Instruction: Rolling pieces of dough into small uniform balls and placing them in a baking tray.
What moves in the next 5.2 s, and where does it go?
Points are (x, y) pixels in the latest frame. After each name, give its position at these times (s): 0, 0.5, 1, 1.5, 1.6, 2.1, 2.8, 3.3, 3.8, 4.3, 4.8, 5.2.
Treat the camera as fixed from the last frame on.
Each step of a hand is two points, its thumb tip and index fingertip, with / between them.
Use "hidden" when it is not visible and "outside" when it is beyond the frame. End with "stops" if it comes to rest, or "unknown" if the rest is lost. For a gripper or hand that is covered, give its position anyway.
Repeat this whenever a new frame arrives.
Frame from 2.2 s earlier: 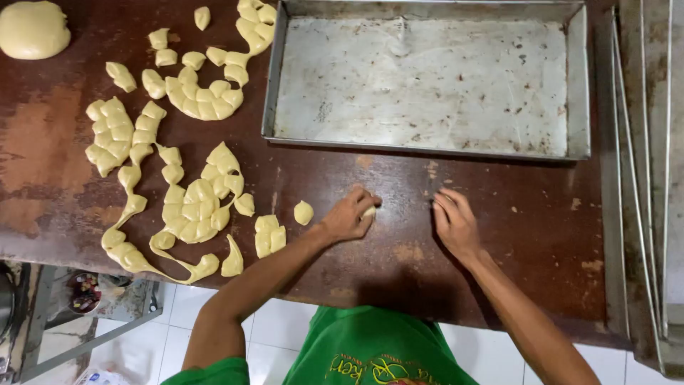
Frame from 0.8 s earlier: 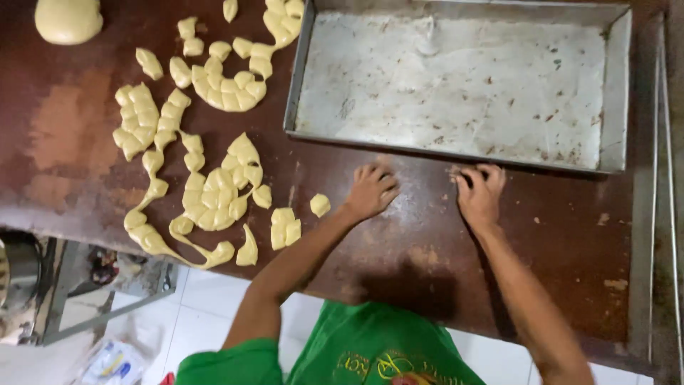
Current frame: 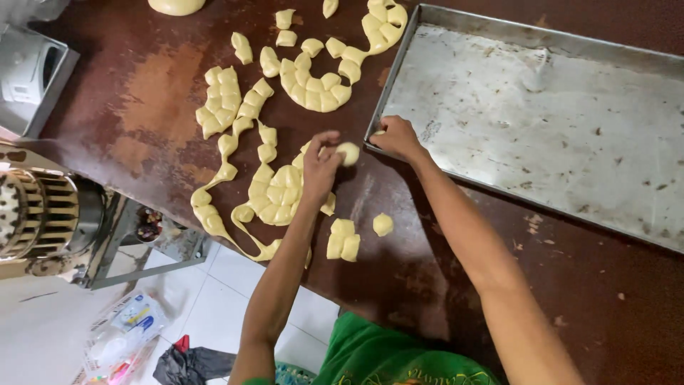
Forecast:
small yellow dough ball: (347, 154) (366, 134) (385, 115) stops
small yellow dough ball: hidden hidden hidden hidden hidden hidden (457, 270) (389, 260) hidden hidden hidden hidden
small yellow dough ball: hidden hidden hidden hidden hidden hidden (476, 293) (509, 318) hidden hidden hidden hidden
small yellow dough ball: (383, 224) (377, 214) (428, 258) (502, 277) (531, 280) (572, 276) stops
left hand: (342, 156)/(337, 136) (390, 115)/(390, 114) (333, 256)/(358, 244) (472, 280)/(457, 261) (488, 274)/(486, 261) (457, 264)/(452, 254) (463, 271)/(467, 253) (398, 271)/(400, 249) (444, 262)/(452, 243) (406, 264)/(411, 266) (438, 227)/(444, 217) (451, 240)/(458, 224)
right hand: (375, 137)/(380, 130) (386, 203)/(384, 189) (430, 261)/(426, 251) (503, 279)/(517, 263) (524, 282)/(532, 269) (490, 274)/(522, 256) (471, 288)/(469, 270) (493, 323)/(497, 316) (467, 242)/(478, 237) (478, 278)/(479, 271) (492, 239)/(497, 232) (482, 230)/(493, 226)

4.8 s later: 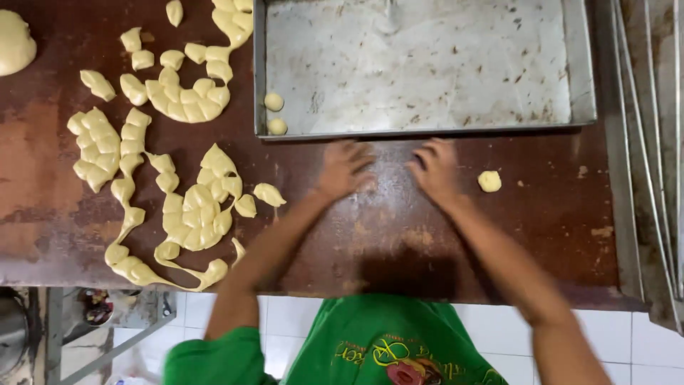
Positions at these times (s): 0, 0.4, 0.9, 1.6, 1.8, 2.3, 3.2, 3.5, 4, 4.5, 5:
small yellow dough ball: hidden hidden hidden (424, 193) (401, 155) (261, 42) (265, 53) stops
small yellow dough ball: (268, 195) (268, 195) (268, 195) (268, 195) (268, 195) (268, 195) (278, 192) (324, 207) (339, 215) (313, 213) hidden
small yellow dough ball: (489, 181) (489, 181) (489, 181) (489, 181) (489, 181) (489, 181) hidden hidden hidden (426, 214) hidden
left hand: (365, 185)/(366, 174) (379, 192)/(380, 175) (364, 220)/(366, 210) (284, 77)/(279, 57) (282, 85)/(278, 77) (299, 208)/(283, 189) (282, 198)/(282, 188) (332, 213)/(329, 200) (343, 234)/(356, 219) (329, 223)/(332, 217) (339, 189)/(340, 173)
right hand: (413, 176)/(414, 168) (402, 172)/(410, 163) (406, 199)/(411, 190) (427, 202)/(432, 190) (408, 168)/(415, 148) (267, 49)/(264, 37) (477, 170)/(480, 156) (430, 192)/(422, 184) (398, 217)/(397, 204) (408, 221)/(411, 210) (405, 181)/(411, 171)

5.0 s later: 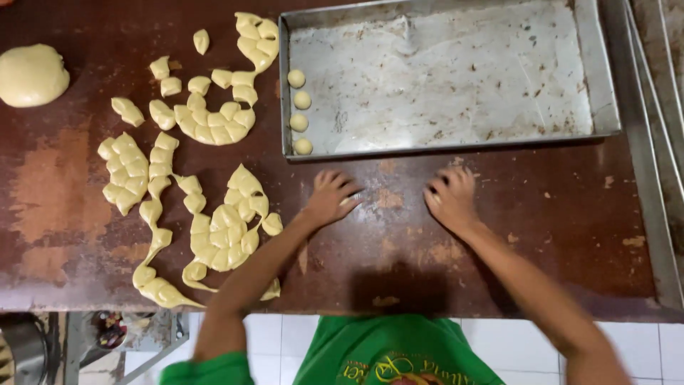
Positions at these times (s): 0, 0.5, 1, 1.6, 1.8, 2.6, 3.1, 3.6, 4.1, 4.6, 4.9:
small yellow dough ball: (296, 78) (296, 78) (296, 78) (296, 78) (296, 78) (290, 65) (288, 59) (299, 76) stops
small yellow dough ball: hidden hidden hidden hidden hidden hidden (286, 36) (286, 36) (285, 42) (296, 59) (296, 59)
small yellow dough ball: hidden hidden hidden hidden (411, 199) (420, 207) (352, 33) (293, 29) (297, 39) stops
irregular yellow dough piece: (273, 224) (273, 224) (273, 224) (273, 224) (273, 224) (273, 224) (273, 224) (273, 224) (273, 224) (270, 222) (351, 213)
left hand: (361, 201)/(361, 187) (394, 211)/(390, 192) (383, 231)/(384, 210) (350, 202)/(349, 192) (374, 233)/(374, 216) (301, 57)/(303, 50) (303, 86)/(299, 83) (299, 100)/(295, 79) (284, 118)/(276, 99) (251, 196)/(265, 163) (260, 217)/(271, 193)
right hand: (426, 194)/(431, 184) (398, 191)/(409, 176) (403, 212)/(407, 202) (427, 189)/(431, 183) (394, 206)/(397, 193) (417, 213)/(424, 198) (351, 38)/(350, 22) (292, 39)/(298, 20) (293, 51)/(302, 56) (273, 239)/(262, 228) (356, 219)/(347, 211)

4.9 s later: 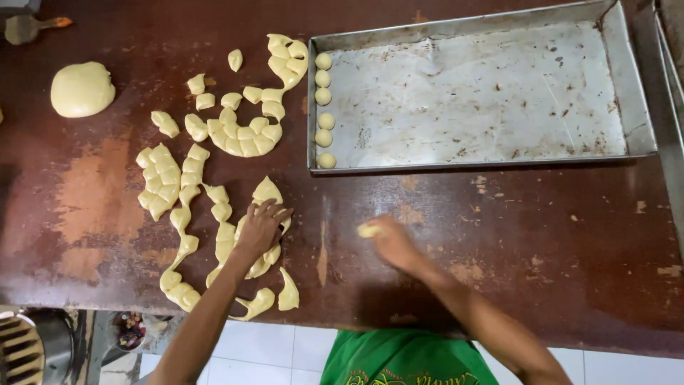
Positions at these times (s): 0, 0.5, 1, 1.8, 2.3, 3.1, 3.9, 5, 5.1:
small yellow dough ball: hidden (393, 241) (401, 231) (348, 244) (368, 267) (345, 259) (353, 240) (344, 154) (342, 156)
small yellow dough ball: hidden hidden (430, 232) (512, 238) (457, 256) hidden (461, 231) (367, 123) (344, 124)
irregular yellow dough piece: (369, 230) (478, 236) (510, 188) stops
left hand: (279, 231)/(290, 208) (383, 255)/(391, 244) (405, 242)/(401, 231) (349, 248)/(355, 242) (371, 281)/(381, 279) (365, 269)/(367, 255) (369, 244)/(369, 235) (349, 160)/(344, 149) (350, 160)/(340, 145)
right hand: (374, 236)/(365, 228) (473, 229)/(476, 223) (483, 198)/(487, 182) (522, 241)/(519, 227) (445, 285)/(438, 276) (450, 264)/(449, 259) (443, 233)/(447, 228) (367, 127)/(362, 110) (346, 127)/(339, 111)

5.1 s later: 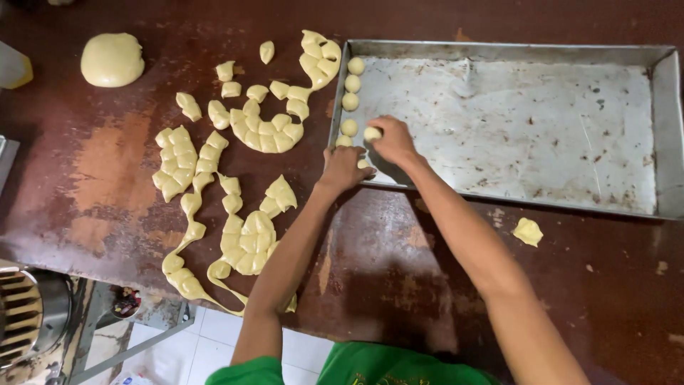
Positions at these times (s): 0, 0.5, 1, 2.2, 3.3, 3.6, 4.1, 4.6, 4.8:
small yellow dough ball: (372, 134) (364, 148) stops
irregular yellow dough piece: (527, 231) (527, 231) (526, 232) (514, 270) stops
small yellow dough ball: hidden hidden hidden hidden (423, 296) (406, 277) (369, 264) (369, 287) hidden
small yellow dough ball: hidden hidden hidden (379, 271) (455, 295) (494, 304) (564, 306) (498, 350) (484, 332)
left hand: (371, 172)/(363, 154) (353, 124)/(352, 127) (351, 136)/(368, 118) (373, 276)/(392, 243) (428, 290)/(437, 287) (400, 275)/(407, 270) (364, 294)/(372, 283) (372, 319)/(374, 304) (431, 303)/(437, 270)
right hand: (373, 137)/(369, 121) (395, 158)/(401, 136) (536, 225)/(545, 218) (390, 280)/(405, 247) (465, 292)/(471, 288) (507, 306)/(514, 304) (541, 313)/(560, 305) (495, 364)/(494, 350) (485, 300)/(511, 288)

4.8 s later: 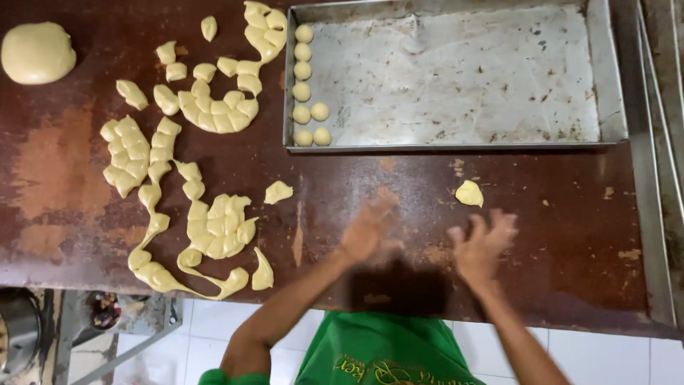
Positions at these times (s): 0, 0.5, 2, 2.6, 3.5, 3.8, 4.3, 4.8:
small yellow dough ball: (453, 266) (412, 227) (415, 215) hidden hidden hidden hidden (341, 111)
left hand: (400, 245)/(400, 212) (383, 250)/(375, 238) (335, 244)/(342, 242) (364, 220)/(365, 205) (370, 240)/(373, 222) (366, 220)/(367, 199) (375, 228)/(376, 207) (325, 227)/(323, 214)
right hand: (449, 235)/(469, 221) (410, 214)/(408, 205) (412, 229)/(411, 223) (381, 201)/(386, 193) (380, 212)/(384, 200) (394, 191)/(394, 182) (376, 199)/(374, 192) (339, 119)/(340, 97)

